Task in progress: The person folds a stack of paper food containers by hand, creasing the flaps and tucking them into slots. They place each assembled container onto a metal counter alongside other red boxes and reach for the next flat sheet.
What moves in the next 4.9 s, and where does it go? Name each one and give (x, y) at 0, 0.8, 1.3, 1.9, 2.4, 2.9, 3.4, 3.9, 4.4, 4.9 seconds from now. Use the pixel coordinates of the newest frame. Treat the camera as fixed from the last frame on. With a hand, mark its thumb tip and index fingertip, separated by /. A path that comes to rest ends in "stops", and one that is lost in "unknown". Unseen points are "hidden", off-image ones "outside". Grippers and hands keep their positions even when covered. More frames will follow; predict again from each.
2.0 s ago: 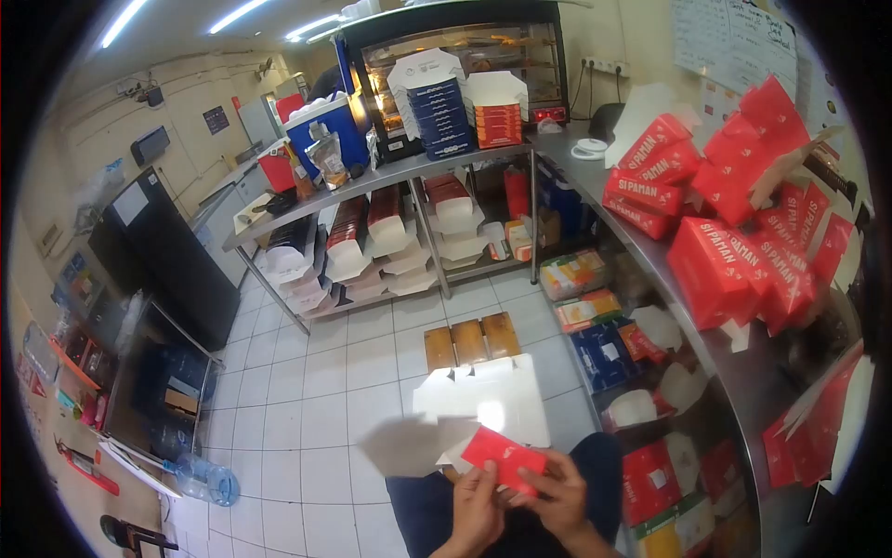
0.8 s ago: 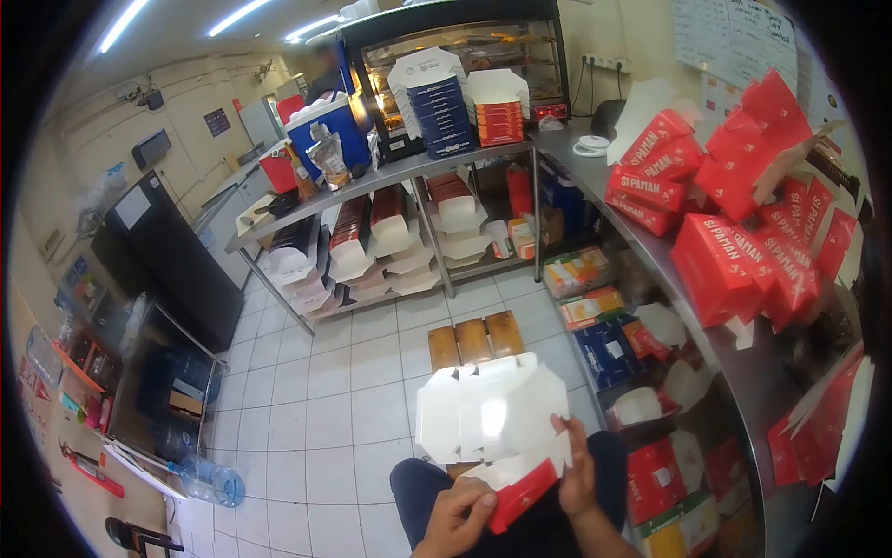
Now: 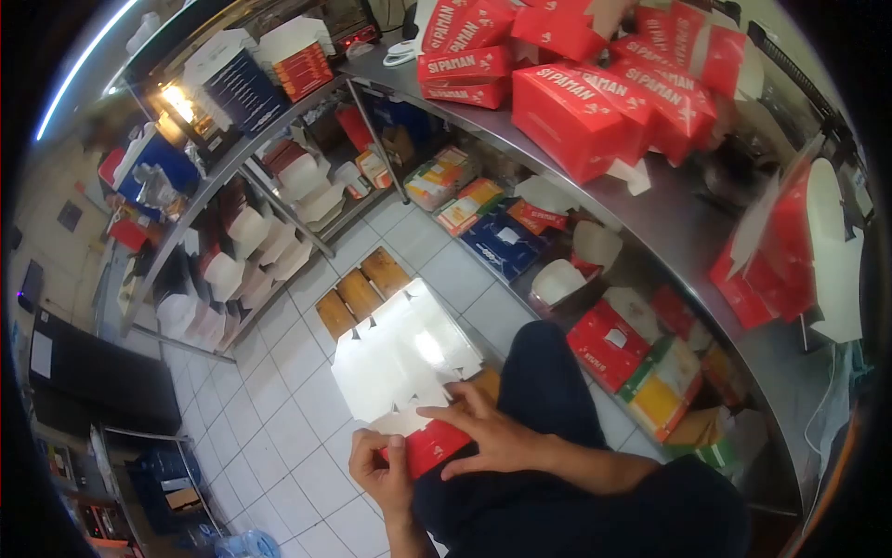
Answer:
red and white paper food box: (424, 435) (540, 248) stops
red and white paper food box: hidden (399, 355) (465, 444) (463, 439) (479, 418) (502, 395) (555, 368) (512, 345) (413, 411) (408, 379)
left hand: (395, 437)/(395, 441) (409, 383)/(409, 377) (459, 458)/(458, 439) (454, 462)/(422, 412) (448, 453)/(444, 436) (470, 437)/(436, 397) (531, 410)/(529, 351) (504, 431)/(470, 367) (399, 405)/(414, 389) (419, 422)/(430, 405)
right hand: (444, 463)/(426, 414) (525, 374)/(534, 332) (482, 427)/(473, 383) (478, 440)/(460, 420) (491, 414)/(482, 398) (465, 415)/(470, 403) (537, 386)/(537, 365) (548, 349)/(547, 328) (476, 449)/(459, 426) (467, 426)/(458, 392)

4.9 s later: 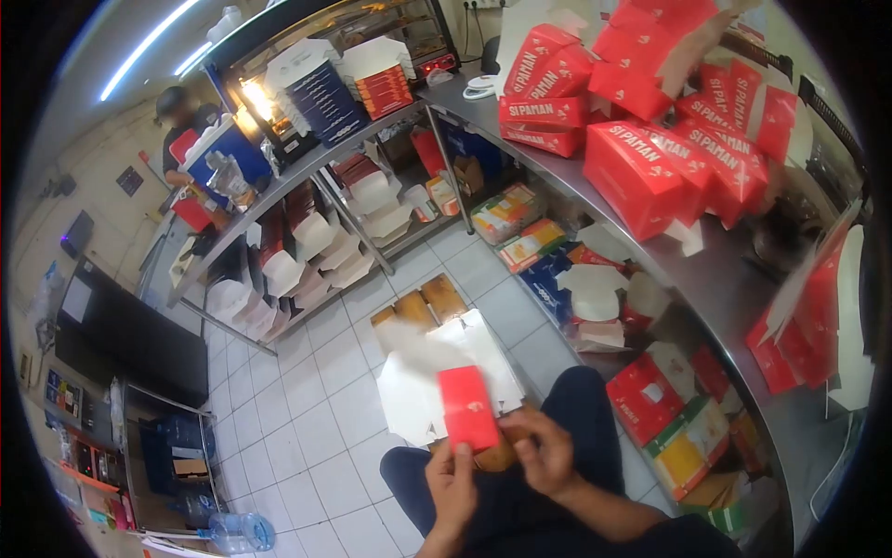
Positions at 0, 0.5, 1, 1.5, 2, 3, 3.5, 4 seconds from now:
red and white paper food box: (460, 402) (484, 443) (503, 373) (589, 291) stops
red and white paper food box: hidden hidden hidden (449, 376) (515, 406) (504, 441) (480, 471) (486, 427)
left hand: (461, 442)/(474, 429) (451, 453)/(447, 470) (448, 428)/(428, 416) (470, 423)/(471, 407) (499, 464)/(505, 451) (468, 487)/(471, 464) (487, 489)/(474, 483) (470, 468)/(463, 450)
right hand: (505, 453)/(503, 421) (505, 427)/(507, 403) (531, 425)/(533, 378) (630, 389)/(646, 357) (531, 410)/(537, 380) (523, 449)/(518, 424) (496, 484)/(493, 472) (555, 380)/(561, 367)

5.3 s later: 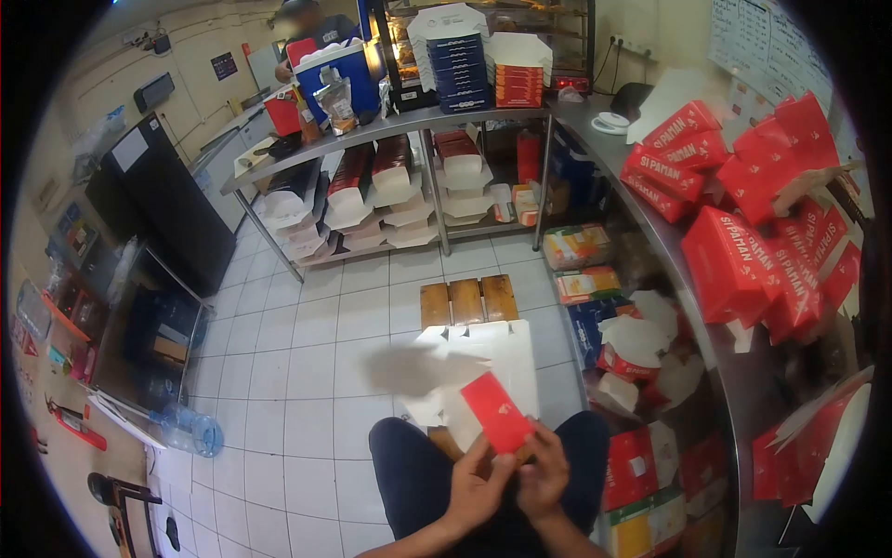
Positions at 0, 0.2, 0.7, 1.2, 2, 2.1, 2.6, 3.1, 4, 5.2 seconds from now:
red and white paper food box: (481, 407) (519, 431) (499, 430) (505, 444) (648, 346) stops
red and white paper food box: hidden hidden hidden hidden (489, 372) (488, 375) (543, 466) (547, 474) (527, 461) (483, 421)
left hand: (496, 446)/(507, 431) (484, 454)/(493, 451) (484, 463)/(471, 469) (488, 445)/(479, 440) (483, 418)/(489, 405) (479, 412)/(484, 402) (504, 474)/(510, 468) (512, 477)/(511, 437) (500, 493)/(517, 448) (470, 421)/(487, 415)
right hand: (515, 468)/(526, 433) (569, 443)/(560, 404) (540, 436)/(541, 416) (511, 467)/(524, 426) (584, 431)/(603, 409) (577, 428)/(594, 404) (581, 445)/(590, 433) (550, 473)/(550, 452) (521, 476)/(520, 463) (500, 476)/(505, 444)

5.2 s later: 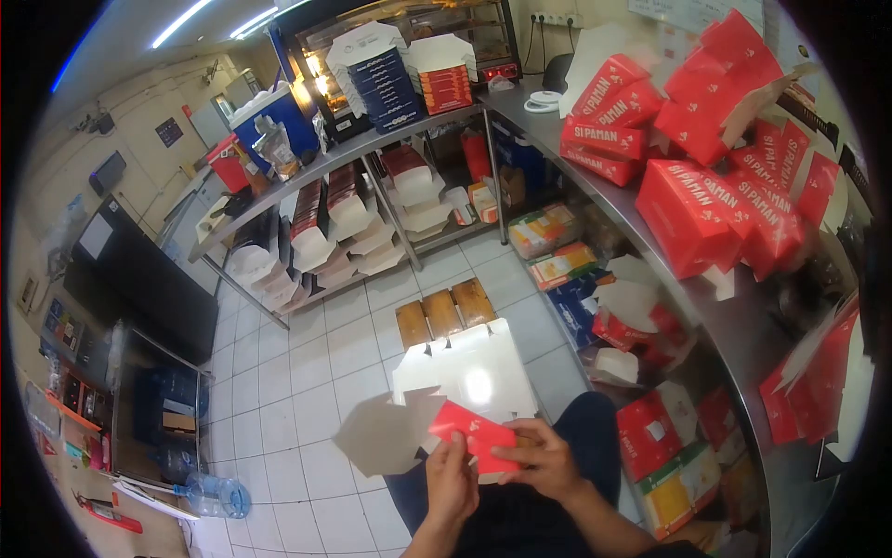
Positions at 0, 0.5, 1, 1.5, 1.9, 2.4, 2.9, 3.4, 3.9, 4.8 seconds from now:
red and white paper food box: (457, 435) (485, 408) (476, 456) (465, 459) (538, 357) (628, 310) stops
red and white paper food box: hidden hidden hidden hidden hidden (485, 381) (518, 390) (552, 496) (552, 463) (529, 464)
left hand: (455, 434)/(471, 425) (474, 452)/(480, 438) (471, 481)/(465, 486) (473, 467)/(458, 474) (464, 414)/(446, 399) (479, 433)/(486, 406) (474, 417)/(482, 411) (498, 483)/(508, 466) (491, 497)/(498, 459) (500, 490)/(510, 450)
right hand: (498, 481)/(494, 450) (536, 447)/(535, 415) (526, 440)/(521, 416) (499, 470)/(498, 455) (557, 401)/(576, 365) (598, 415)/(617, 390) (549, 418)/(558, 390) (524, 503)/(521, 483) (545, 468)/(541, 448) (515, 486)/(515, 476)

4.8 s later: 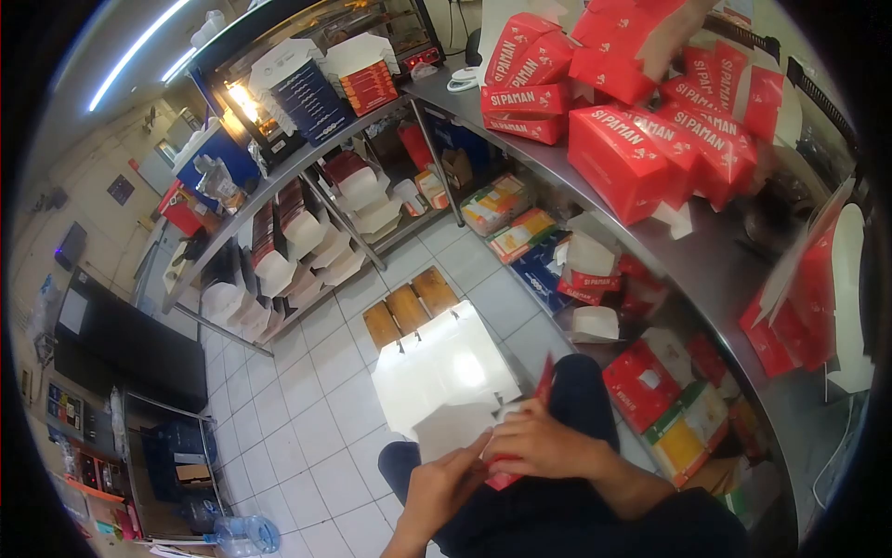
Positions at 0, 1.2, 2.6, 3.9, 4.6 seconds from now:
red and white paper food box: (485, 446) (444, 439) (499, 439) (570, 358) (570, 358)
left hand: (484, 472)/(483, 432) (419, 426)/(444, 414) (430, 464)/(432, 477) (474, 424)/(468, 385) (473, 425)/(466, 388)
right hand: (495, 467)/(494, 456) (484, 458)/(465, 445) (485, 413)/(479, 400) (474, 459)/(483, 424) outside

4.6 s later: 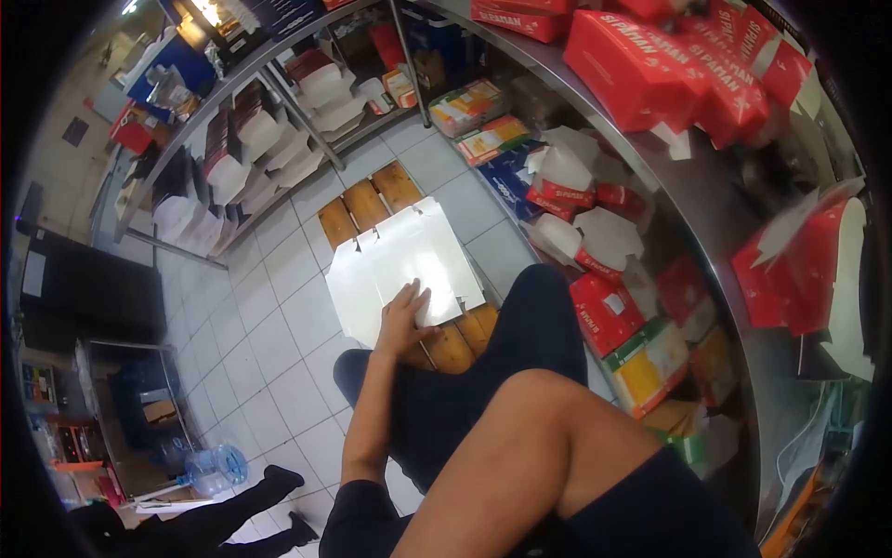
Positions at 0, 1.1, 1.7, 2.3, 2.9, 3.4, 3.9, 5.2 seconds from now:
red and white paper food box: (403, 272) (478, 355) (479, 340) (467, 363) (452, 291) (418, 327) (435, 289) (620, 220)
left hand: (434, 333)/(427, 291) (461, 377)/(470, 364) (436, 402)/(417, 340) (452, 389)/(446, 352) (470, 377)/(433, 320) (397, 329)/(417, 316) (427, 353)/(434, 332) (432, 329)/(429, 296)
right hand: (294, 536)/(264, 513) (509, 386)/(511, 331) (477, 350)/(474, 322) (466, 386)/(462, 372) (522, 286)/(518, 258) (468, 364)/(455, 342) (487, 352)/(474, 308) (632, 272)/(656, 239)

